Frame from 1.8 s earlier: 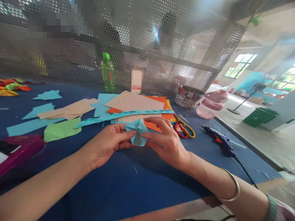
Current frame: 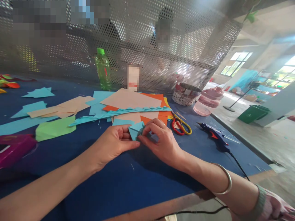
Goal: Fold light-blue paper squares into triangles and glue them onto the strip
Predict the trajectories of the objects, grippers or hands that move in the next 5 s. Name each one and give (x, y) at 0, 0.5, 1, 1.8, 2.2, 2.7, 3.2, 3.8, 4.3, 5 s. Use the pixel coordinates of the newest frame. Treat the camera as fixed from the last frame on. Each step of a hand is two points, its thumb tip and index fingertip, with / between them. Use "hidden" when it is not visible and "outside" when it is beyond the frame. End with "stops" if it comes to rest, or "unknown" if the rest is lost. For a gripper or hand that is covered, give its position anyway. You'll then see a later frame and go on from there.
light-blue folded origami paper: (136, 131) (138, 131) (140, 130) (141, 130) (141, 130) (135, 128) (132, 141) (136, 143) stops
left hand: (146, 146)/(144, 135) (144, 144)/(142, 135) (143, 143)/(142, 136) (142, 142)/(135, 128) (138, 137)/(127, 128) (132, 129)/(127, 127) (128, 135)/(129, 140) (133, 142)/(133, 147) (133, 144)/(133, 149) (129, 146)/(132, 152)
right hand: (141, 136)/(145, 137) (138, 138)/(145, 120) (140, 138)/(144, 119) (138, 142)/(143, 120) (140, 140)/(143, 120) (151, 129)/(148, 114) (143, 146)/(140, 148) (143, 144)/(138, 146) (144, 144)/(141, 148) (146, 145)/(142, 150)

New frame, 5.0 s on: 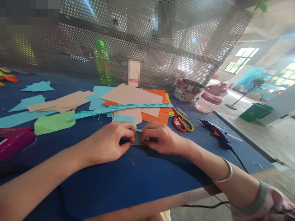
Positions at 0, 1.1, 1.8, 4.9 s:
light-blue folded origami paper: (138, 138) (139, 137) (142, 137) (143, 135)
left hand: (129, 141)/(132, 147) (128, 149)/(127, 158) (128, 147)/(133, 155) (130, 145)/(137, 150)
right hand: (146, 141)/(143, 146) (149, 143)/(146, 147) (156, 137)/(139, 137) (156, 133)/(142, 136)

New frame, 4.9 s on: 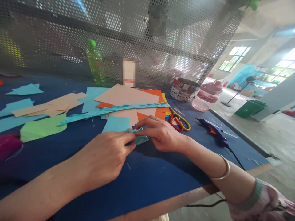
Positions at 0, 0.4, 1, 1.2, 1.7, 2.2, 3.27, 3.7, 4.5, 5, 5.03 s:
left hand: (126, 148)/(133, 153) (125, 144)/(135, 149) (122, 144)/(135, 149) (121, 144)/(135, 150) (123, 143)/(138, 142) (123, 145)/(137, 146) (123, 145)/(135, 148) (122, 146)/(141, 142) (122, 148)/(136, 153) (122, 147)/(141, 147) (122, 147)/(141, 147)
right hand: (153, 134)/(137, 138) (145, 133)/(142, 137) (144, 139)/(140, 143) (146, 140)/(142, 144) (146, 140)/(143, 146) (152, 139)/(137, 144) (154, 132)/(138, 135) (147, 135)/(143, 138) (151, 137)/(147, 144) (156, 137)/(152, 145) (157, 137)/(151, 145)

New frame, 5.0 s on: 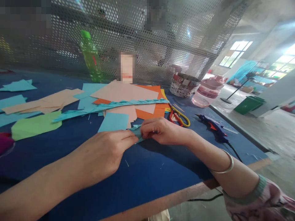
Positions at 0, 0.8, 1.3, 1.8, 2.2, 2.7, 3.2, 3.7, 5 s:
light-blue folded origami paper: (138, 134) (139, 133) (140, 135) (139, 134) (140, 133) (140, 136) (142, 141) (143, 142) (134, 138)
right hand: (155, 134)/(150, 142) (152, 135)/(145, 142) (149, 140)/(144, 144) (152, 139)/(146, 146) (147, 124)/(142, 122) (145, 128)/(136, 126) (143, 130)/(136, 130) (144, 130)/(142, 133) (143, 141)/(138, 143)

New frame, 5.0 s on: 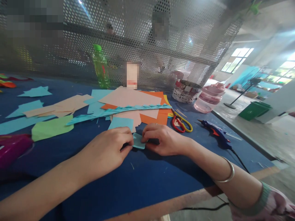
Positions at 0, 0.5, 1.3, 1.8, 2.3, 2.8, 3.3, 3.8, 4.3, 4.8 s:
light-blue folded origami paper: (139, 141) (137, 138) (136, 138) (137, 138) (137, 139) (137, 139) (137, 137) (137, 133) (137, 135) (139, 137)
left hand: (129, 143)/(129, 151) (134, 138)/(126, 146) (134, 139)/(129, 141) (132, 139)/(131, 142) (132, 139)/(134, 141) (132, 138)/(133, 143) (134, 136)/(133, 143) (139, 139)/(131, 148) (138, 142)/(130, 152) (140, 145)/(131, 156)
right hand: (147, 145)/(143, 147) (142, 138)/(144, 140) (140, 139)/(142, 137) (140, 142)/(142, 138) (139, 145)/(140, 140) (135, 144)/(141, 142) (137, 141)/(141, 140) (140, 134)/(146, 140) (136, 142)/(144, 144) (138, 143)/(143, 147)

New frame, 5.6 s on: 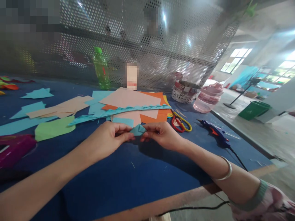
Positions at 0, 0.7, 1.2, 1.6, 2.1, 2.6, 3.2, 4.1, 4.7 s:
light-blue folded origami paper: (138, 130) (137, 130) (136, 130) (137, 131) (137, 131) (137, 134) (137, 132) (137, 144) (137, 145)
left hand: (139, 135)/(135, 137) (142, 134)/(134, 136) (140, 136)/(134, 137) (139, 136)/(133, 138) (140, 135)/(138, 137) (140, 137)/(137, 141) (137, 138)/(136, 140) (134, 141)/(134, 144) (135, 140)/(135, 145)
right hand: (142, 135)/(139, 138) (141, 133)/(145, 129) (141, 133)/(142, 128) (142, 134)/(142, 128) (142, 135)/(141, 132) (142, 134)/(136, 130) (145, 135)/(135, 135) (144, 143)/(138, 142) (143, 142)/(139, 143)

